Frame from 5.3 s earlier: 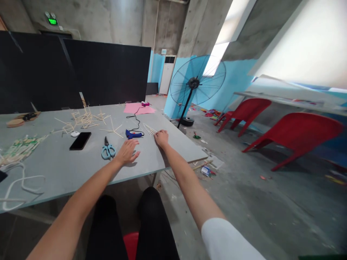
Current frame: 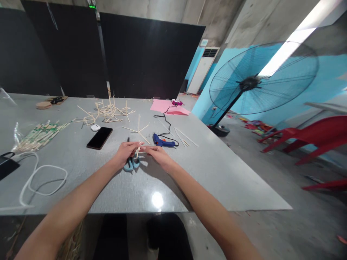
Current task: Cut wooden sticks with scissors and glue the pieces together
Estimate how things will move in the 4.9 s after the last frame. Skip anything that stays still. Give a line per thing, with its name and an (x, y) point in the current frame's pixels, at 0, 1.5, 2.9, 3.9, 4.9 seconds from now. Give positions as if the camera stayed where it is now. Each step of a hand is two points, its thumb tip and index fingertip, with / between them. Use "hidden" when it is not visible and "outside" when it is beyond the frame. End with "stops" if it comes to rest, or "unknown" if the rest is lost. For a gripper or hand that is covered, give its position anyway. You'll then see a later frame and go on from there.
thin wooden stick: (138, 152) (142, 150) (142, 143) stops
left hand: (144, 143)/(143, 147) (143, 146)/(141, 161) (148, 146)/(148, 154) (148, 147)/(151, 153) (148, 150)/(151, 154)
right hand: (141, 149)/(138, 151) (143, 152)/(141, 154) (142, 151)/(141, 143) stops

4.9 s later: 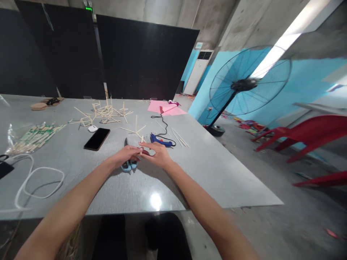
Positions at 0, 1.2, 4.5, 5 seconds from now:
black smartphone: (97, 139) (97, 139) hidden (106, 129)

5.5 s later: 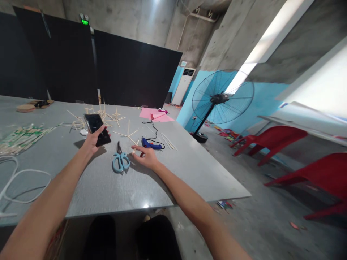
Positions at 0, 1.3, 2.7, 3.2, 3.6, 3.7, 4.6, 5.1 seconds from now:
black smartphone: (98, 129) (124, 148) (125, 151) (125, 151) (125, 150) (125, 151) (101, 142) (92, 147)
left hand: (105, 127)/(104, 127) (117, 134)/(134, 140) (122, 142)/(133, 142) (121, 140)/(133, 142) (121, 140)/(133, 142) (121, 140)/(133, 142) (100, 128)/(111, 135) unknown

